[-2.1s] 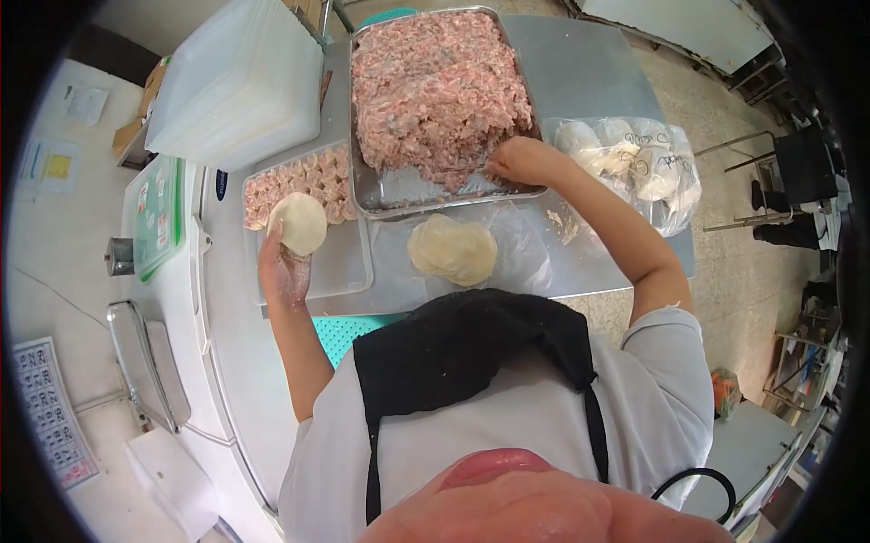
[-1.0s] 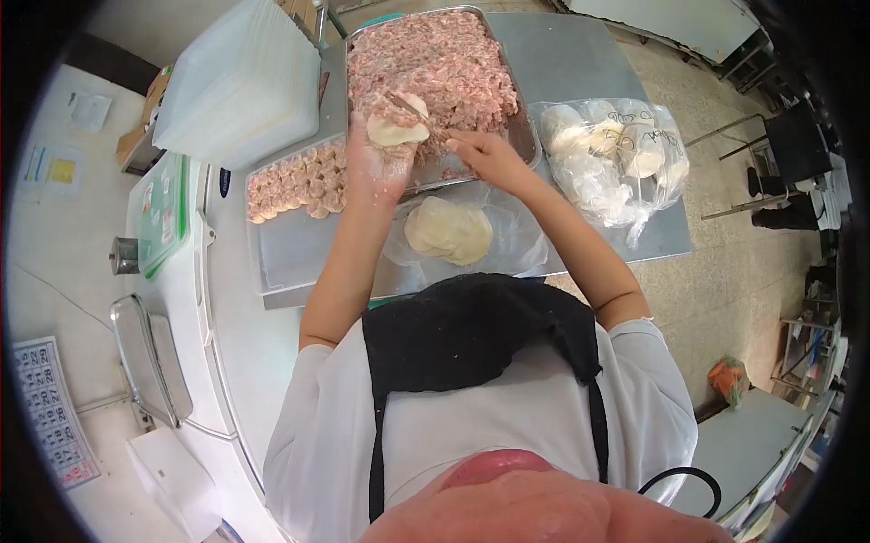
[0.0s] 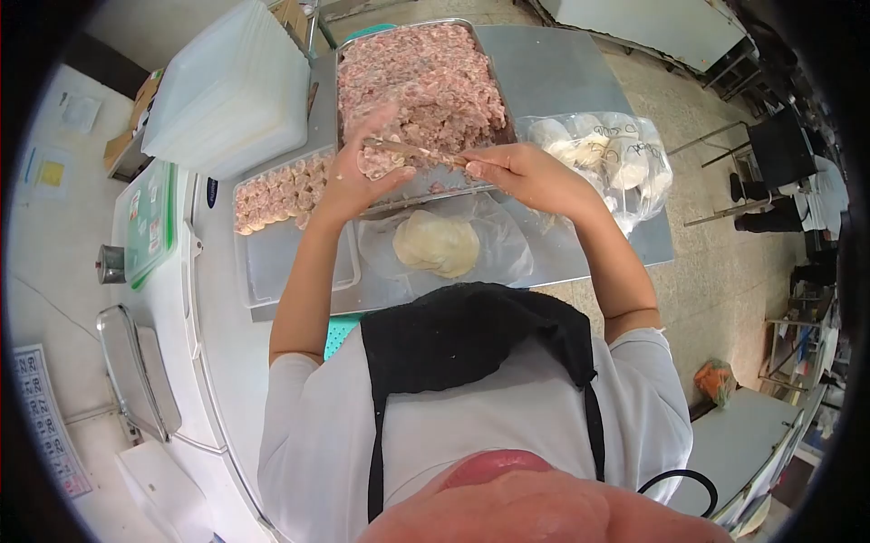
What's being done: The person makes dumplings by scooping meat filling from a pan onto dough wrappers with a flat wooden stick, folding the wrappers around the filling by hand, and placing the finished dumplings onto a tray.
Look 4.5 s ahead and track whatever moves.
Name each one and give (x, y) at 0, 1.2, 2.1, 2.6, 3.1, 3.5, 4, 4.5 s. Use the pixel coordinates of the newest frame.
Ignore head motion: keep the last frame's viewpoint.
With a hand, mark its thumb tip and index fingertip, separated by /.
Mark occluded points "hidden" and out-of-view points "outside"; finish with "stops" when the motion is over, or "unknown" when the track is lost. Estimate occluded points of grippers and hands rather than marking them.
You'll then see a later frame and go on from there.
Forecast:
flat wooden stick: (421, 152) (417, 170) (455, 127) (463, 154) (471, 187) (450, 183) (484, 149) (453, 182)
round dumpling wrapper: (382, 156) (383, 164) (285, 235) (292, 224) stops
round dumpling wrapper: hidden hidden hidden hidden (429, 241) (419, 242) (379, 222) (332, 202)
left hand: (398, 150)/(383, 103) (401, 180)/(388, 149) (296, 238)/(271, 222) (302, 227)/(279, 200) (427, 252)/(430, 227) (405, 233)/(403, 227) (368, 212)/(373, 208) (313, 194)/(316, 184)
right hand: (470, 167)/(464, 155) (475, 174)/(466, 154) (479, 149)/(479, 143) (487, 159)/(487, 152) (506, 179)/(513, 178) (486, 179)/(490, 179) (513, 145)/(520, 148) (486, 181)/(491, 184)

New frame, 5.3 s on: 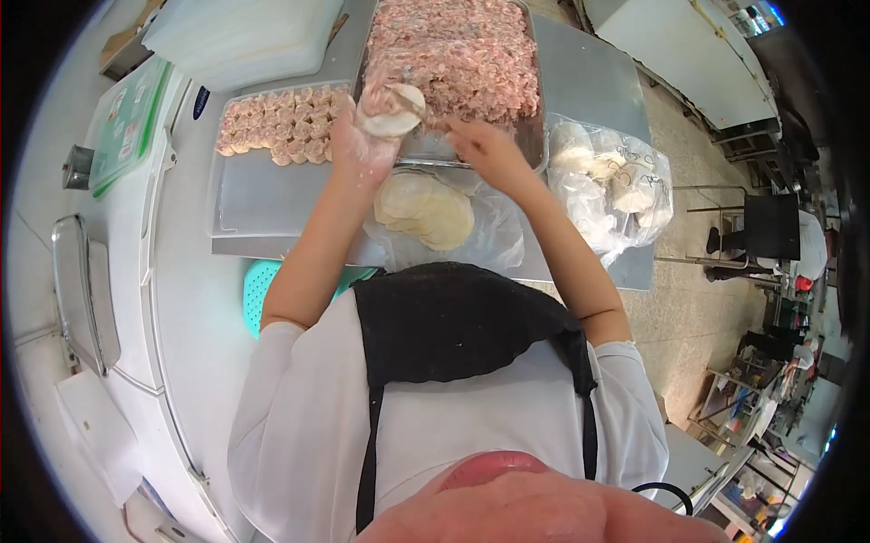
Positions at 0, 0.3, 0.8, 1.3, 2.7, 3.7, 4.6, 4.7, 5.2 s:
flat wooden stick: (424, 115) (429, 118) (445, 120) (421, 130) (495, 112) (503, 96) (421, 118) (447, 114) (482, 102)
round dumpling wrapper: (390, 110) (386, 113) (323, 105) (311, 116) (414, 91) (411, 90) (349, 113) (300, 121) (258, 166)
left hand: (346, 86)/(385, 74) (333, 87)/(380, 78) (294, 87)/(322, 74) (324, 113)/(306, 84) (441, 106)/(436, 59) (439, 107)/(432, 71) (380, 132)/(362, 111) (323, 132)/(306, 114) (267, 168)/(239, 144)
right hand: (452, 134)/(446, 118) (472, 145)/(466, 131) (459, 115)/(460, 110) (440, 133)/(451, 134) (525, 126)/(519, 116) (535, 120)/(534, 105) (461, 138)/(463, 122) (477, 133)/(477, 116) (493, 127)/(489, 116)

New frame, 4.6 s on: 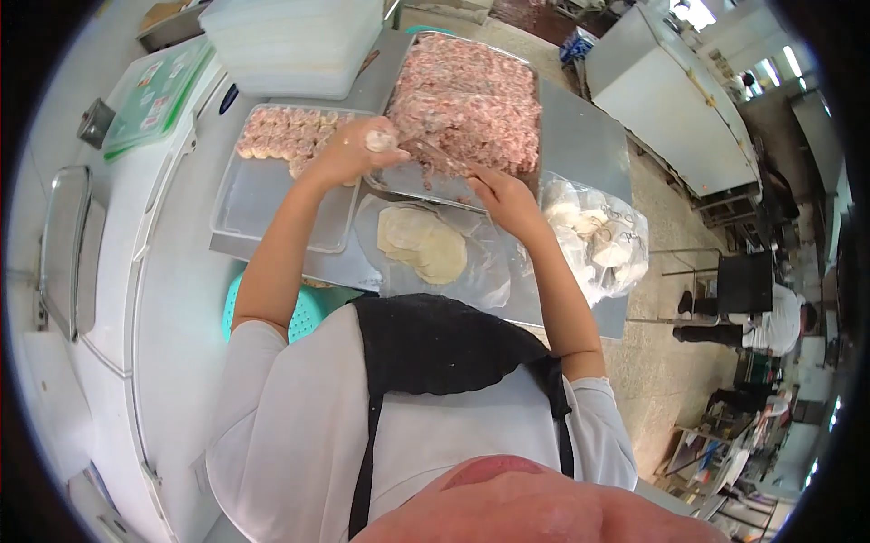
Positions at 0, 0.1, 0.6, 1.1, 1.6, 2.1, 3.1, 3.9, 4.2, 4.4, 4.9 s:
flat wooden stick: (440, 157) (459, 159) (491, 152) (485, 165) (456, 194) (461, 178) (468, 181) (464, 167) (504, 164) (512, 182) (520, 156)
round dumpling wrapper: (381, 140) (333, 138) (275, 174) (285, 168) stops
round dumpling wrapper: hidden hidden hidden hidden (416, 231) (387, 207) (396, 145) (426, 142) (450, 136) (475, 148) (470, 146)
left hand: (407, 161)/(393, 140) (355, 152)/(341, 132) (285, 177)/(263, 148) (301, 173)/(299, 139) (409, 234)/(410, 223) (375, 190)/(384, 184) (357, 113)/(390, 113) (409, 98)/(440, 108) (464, 151)/(463, 107) (487, 163)/(502, 127) (488, 158)/(475, 141)
right hand: (473, 180)/(474, 167) (484, 179)/(485, 165) (498, 176)/(494, 167) (502, 163)/(505, 164) (472, 188)/(480, 193) (474, 173)/(483, 179) (488, 178)/(494, 182) (491, 189)/(491, 178) (535, 180)/(531, 168) (547, 205)/(537, 192) (538, 180)/(537, 171)

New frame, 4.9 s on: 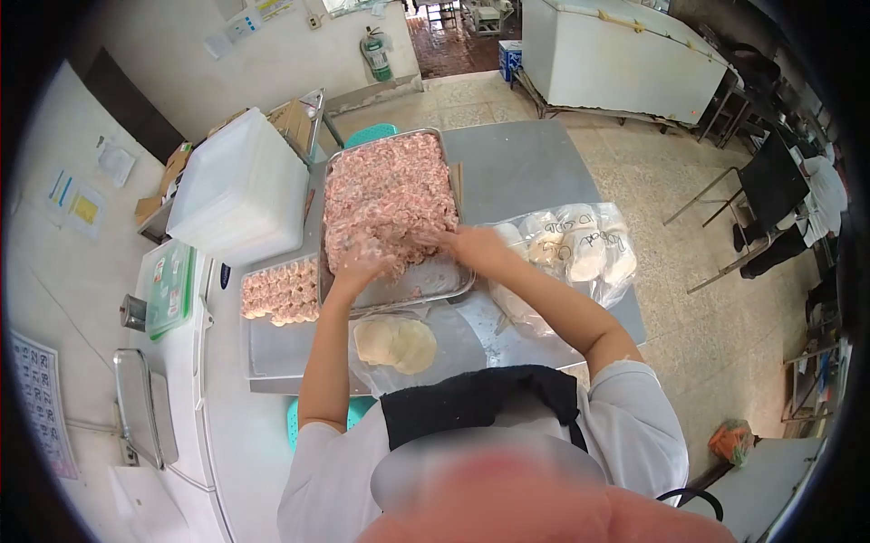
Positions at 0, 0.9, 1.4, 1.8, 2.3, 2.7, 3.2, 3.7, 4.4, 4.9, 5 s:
flat wooden stick: (421, 238) (433, 220) (425, 253) (423, 259) (414, 250) (415, 257) (419, 261) (360, 294) (394, 301) (396, 306) (404, 299)
round dumpling wrapper: (374, 255) (381, 253) (390, 267) (373, 268) (343, 265) (371, 258) (384, 270) (327, 296) (250, 336) (251, 328) (254, 326)
left hand: (388, 259)/(381, 246) (400, 262)/(384, 241) (411, 276)/(403, 252) (388, 270)/(379, 259) (361, 271)/(357, 241) (394, 274)/(385, 250) (412, 279)/(399, 260) (344, 292)/(334, 269) (260, 335)/(241, 320) (263, 325)/(243, 306) (262, 328)/(245, 309)
right hand: (448, 249)/(447, 240) (471, 224)/(463, 218) (465, 256)/(451, 254) (448, 274)/(441, 263) (453, 267)/(454, 256) (457, 272)/(458, 260) (453, 271)/(450, 256) (401, 303)/(397, 284) (406, 324)/(409, 314) (408, 335)/(412, 323) (419, 329)/(423, 319)

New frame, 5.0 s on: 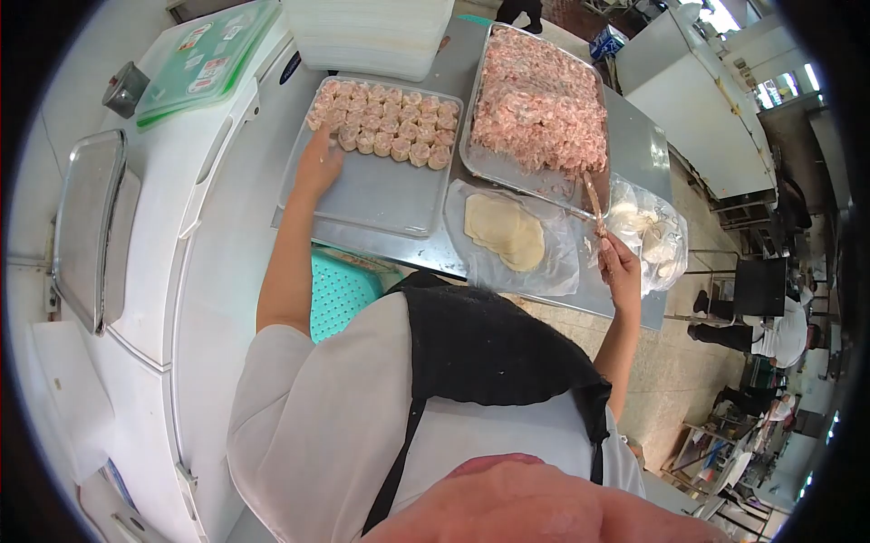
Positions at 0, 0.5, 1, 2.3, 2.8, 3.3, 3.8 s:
flat wooden stick: (594, 204) (604, 196) (611, 193) (591, 196) (596, 192) (601, 188) (573, 180)
round dumpling wrapper: hidden hidden hidden (522, 217) (510, 197) (523, 196) (497, 221)
left hand: (338, 147)/(327, 115) (351, 141)/(363, 112) (398, 181)/(390, 149) (522, 201)/(518, 198) (494, 185)/(496, 173) (512, 181)/(513, 165) (486, 198)/(493, 190)
right hand: (603, 238)/(598, 229) (626, 216)/(619, 212) (640, 199)/(634, 200) (616, 198)/(617, 199) (613, 136)/(611, 139) (622, 189)/(630, 195) (585, 179)/(586, 181)

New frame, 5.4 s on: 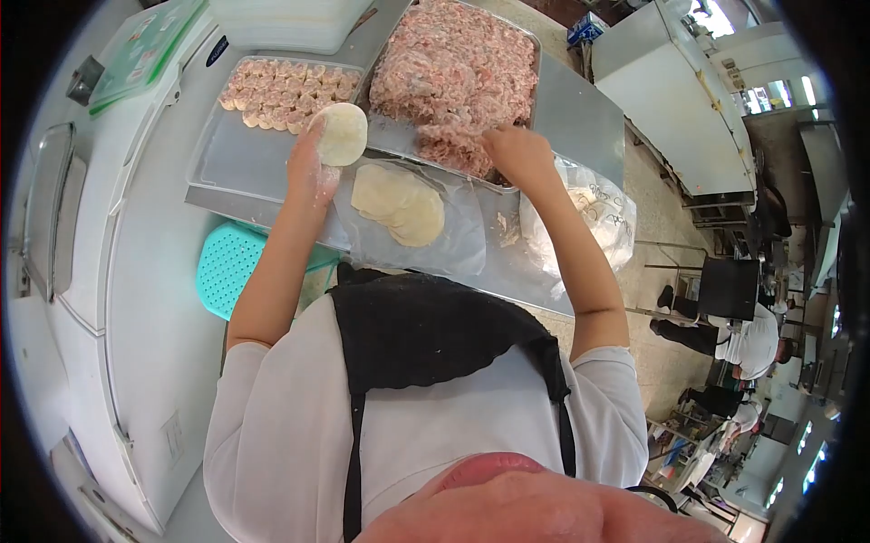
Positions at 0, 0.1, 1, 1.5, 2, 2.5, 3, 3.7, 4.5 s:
flat wooden stick: (455, 133) (454, 130) (475, 136) (489, 134) (494, 139) (495, 144) (507, 149) (414, 151) (475, 174)
round dumpling wrapper: (339, 134) (337, 136) (424, 110) (438, 116) (467, 129) (445, 127) (449, 137) (279, 140) (237, 118)
left hand: (320, 117)/(327, 107) (318, 117)/(325, 107) (378, 81)/(427, 74) (415, 74)/(438, 68) (484, 148)/(484, 112) (466, 146)/(447, 114) (461, 160)/(466, 131) (291, 159)/(288, 129) (248, 118)/(240, 84)
right hand: (487, 142)/(496, 146) (485, 138)/(493, 139) (507, 163)/(507, 152) (523, 152)/(520, 139) (534, 165)/(519, 148) (528, 158)/(524, 145) (540, 176)/(534, 155) (446, 183)/(446, 163) (503, 186)/(506, 179)

